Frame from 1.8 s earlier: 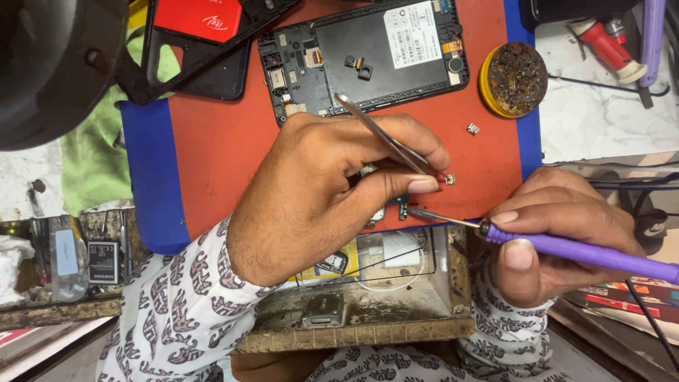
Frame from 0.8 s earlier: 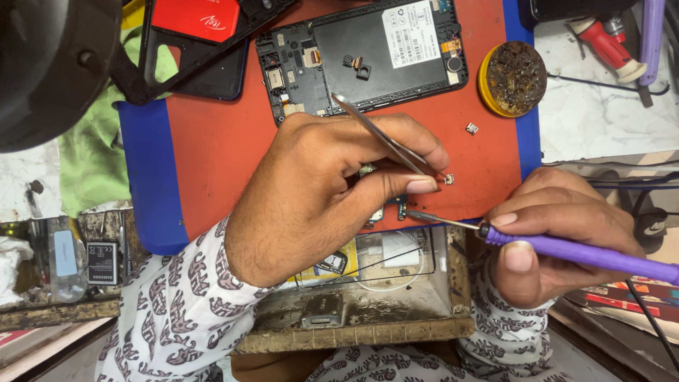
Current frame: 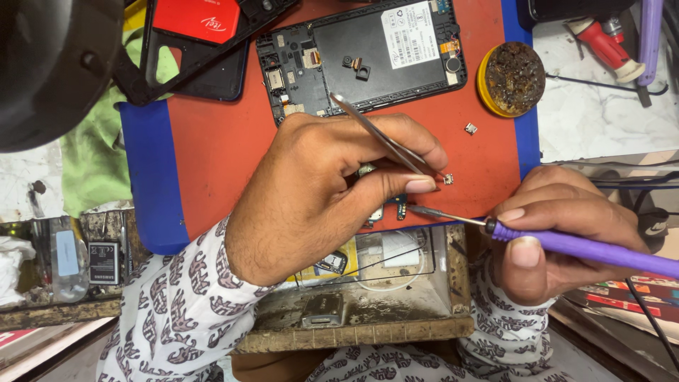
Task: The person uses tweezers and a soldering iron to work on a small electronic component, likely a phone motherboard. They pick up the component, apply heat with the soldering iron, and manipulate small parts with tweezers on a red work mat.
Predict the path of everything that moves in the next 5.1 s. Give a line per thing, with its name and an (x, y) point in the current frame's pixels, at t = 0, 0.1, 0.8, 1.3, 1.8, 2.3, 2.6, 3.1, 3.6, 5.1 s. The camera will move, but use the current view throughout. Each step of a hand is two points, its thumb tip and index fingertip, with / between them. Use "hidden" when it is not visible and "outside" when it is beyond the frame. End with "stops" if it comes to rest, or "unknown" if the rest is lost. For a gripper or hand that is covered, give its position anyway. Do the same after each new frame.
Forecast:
purple soldering iron: (556, 243) (552, 241) (552, 245) (555, 242) (552, 244) (552, 244) (552, 244) (558, 239) (570, 240) (592, 227)
right hand: (512, 233)/(526, 208) (509, 231)/(523, 206) (508, 233)/(523, 209) (511, 229)/(525, 210) (509, 233)/(518, 211) (509, 234)/(517, 210) (506, 234)/(513, 211) (517, 227)/(526, 206) (543, 225)/(555, 210) (587, 211)/(596, 201)

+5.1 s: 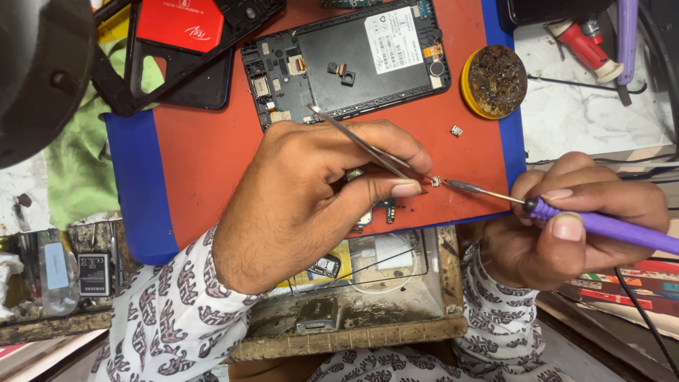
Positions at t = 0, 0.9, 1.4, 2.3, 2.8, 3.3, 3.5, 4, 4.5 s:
purple soldering iron: (578, 220) (578, 212) (625, 193) (583, 229) (565, 231) (575, 242) (555, 225) (547, 215) (545, 205)
metal tweezers: (365, 146) (365, 141) (360, 92) (175, 343) (220, 334) (214, 348) (222, 352) outside (214, 183)
left hand: (408, 182)/(420, 169) (409, 179)/(422, 165) (408, 159)/(423, 130) (252, 306)/(241, 303) (266, 328)/(269, 317) (249, 336)/(265, 313) (261, 335)/(263, 323) (288, 360)/(277, 355) (196, 216)/(160, 159)
right hand: (572, 205)/(581, 194) (567, 198)/(575, 188) (622, 193)/(630, 162) (560, 203)/(589, 147) (533, 209)/(547, 162) (551, 213)/(555, 179) (533, 224)/(544, 192) (509, 210)/(529, 185) (505, 207)/(527, 180)

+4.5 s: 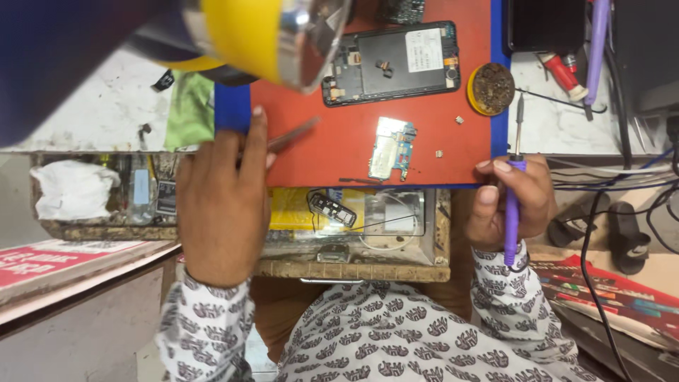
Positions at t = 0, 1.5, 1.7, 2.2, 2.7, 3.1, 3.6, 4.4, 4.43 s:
purple soldering iron: (515, 183) (521, 172) (522, 172) (517, 170) (517, 174) (533, 182) (434, 255) (522, 260) (523, 262)
metal tweezers: (289, 136) (265, 111) stops
wooden drawer with metal handle: (345, 228) (340, 237) stops
yellow Meetoo box: (306, 210) (306, 210) (306, 210) (306, 210) (306, 210) (306, 210) (306, 210) (298, 238) (301, 241)
small black phone part: (332, 209) (332, 209) (332, 209) (332, 209) (330, 257) (304, 238) (375, 262) (435, 241) (437, 244)
black-edged glass screen protector: (369, 213) (369, 213) (369, 213) (369, 213) (369, 213) (369, 213) (369, 213) (378, 251) (378, 252)
left hand: (266, 161)/(254, 115) (333, 305)/(333, 272) (332, 291)/(333, 258) (328, 269)/(369, 223) (328, 257)/(339, 237) (306, 243)/(308, 227) (381, 261)/(373, 229) (352, 259)/(371, 226) (349, 260)/(371, 226)
right hand: (487, 184)/(504, 164) (503, 188)/(509, 155) (506, 187)/(511, 156) (501, 183)/(504, 157) (497, 189)/(503, 159) (510, 198)/(518, 170) (397, 257)/(408, 259) (458, 238)/(492, 257) (459, 238)/(493, 257)

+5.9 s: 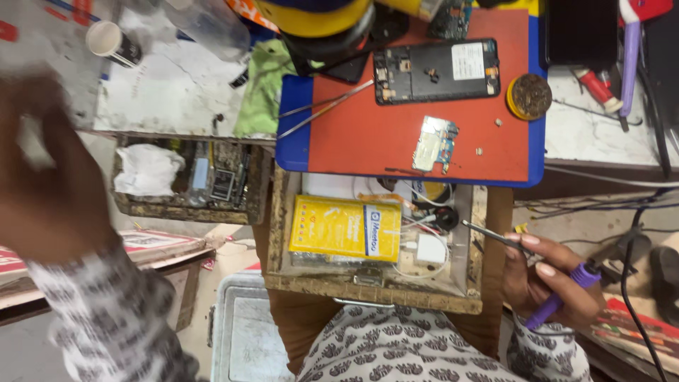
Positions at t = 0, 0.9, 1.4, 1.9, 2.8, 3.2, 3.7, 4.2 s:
purple soldering iron: (578, 281) (571, 287) (556, 272) (489, 252) (432, 287) (527, 293) (499, 296) (520, 295)
yellow Meetoo box: (346, 229) (346, 229) (348, 221) (350, 231) (346, 243) (341, 226) (359, 188) (357, 192)
small black phone part: (493, 236) (493, 239) (472, 228) (414, 243) hidden hidden hidden hidden
left hand: (68, 160)/(57, 135) (178, 209)/(154, 188) (369, 255)/(388, 195) (361, 266)/(358, 201) (356, 273)/(342, 209) (346, 263)/(365, 215) (386, 205)/(422, 186) (343, 264)/(349, 227)
right hand: (512, 248)/(553, 266) (512, 257)/(546, 270) (492, 240)/(527, 254) (432, 247)/(462, 245) (395, 288)/(416, 284) (481, 288)/(505, 298) (456, 288)/(479, 297) (473, 299)/(496, 295)

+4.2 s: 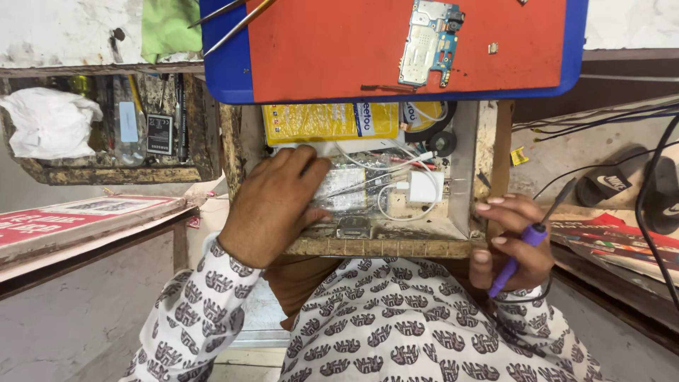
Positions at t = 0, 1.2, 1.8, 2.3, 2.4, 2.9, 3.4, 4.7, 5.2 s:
purple soldering iron: (533, 238) (521, 234) (519, 231) (520, 231) (520, 231) (515, 231) (511, 226) (515, 223) (508, 224)
long thin grey strip: (355, 186) (334, 120) (113, 8) (105, 22) stops
left hand: (320, 214)/(324, 169) (281, 156)/(288, 145) (112, 73)/(106, 70) (160, 126)/(145, 137) (117, 125)/(69, 124) unknown
right hand: (474, 244)/(502, 239) (468, 242)/(492, 236) (465, 237)/(489, 233) (469, 239)/(491, 232) (468, 241)/(489, 232) (468, 243)/(488, 232) (467, 237)/(488, 227) (469, 239)/(489, 228) (466, 238)/(483, 227)

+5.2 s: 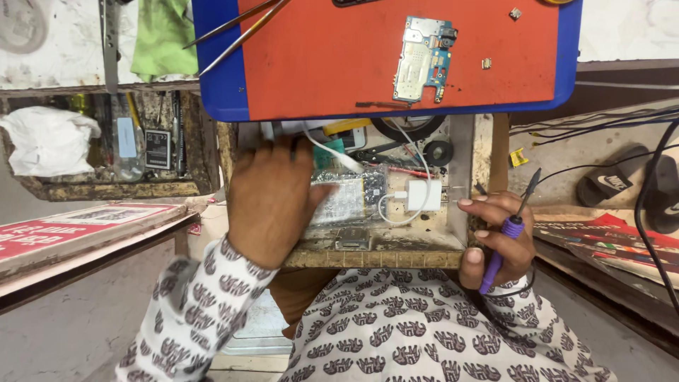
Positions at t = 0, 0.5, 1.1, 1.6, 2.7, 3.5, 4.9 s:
bubble-wrapped phone display: (329, 199) (342, 134) (342, 142) (348, 124) stops
small round silver tin: hidden (291, 197) (291, 197) (291, 197) (281, 132) (315, 193) (315, 193)
left hand: (332, 190)/(301, 151) (319, 148)/(311, 142) (330, 195)/(344, 117) (335, 131)/(309, 107) (258, 145)/(277, 116) (271, 174)/(276, 184) (262, 167)/(255, 163)

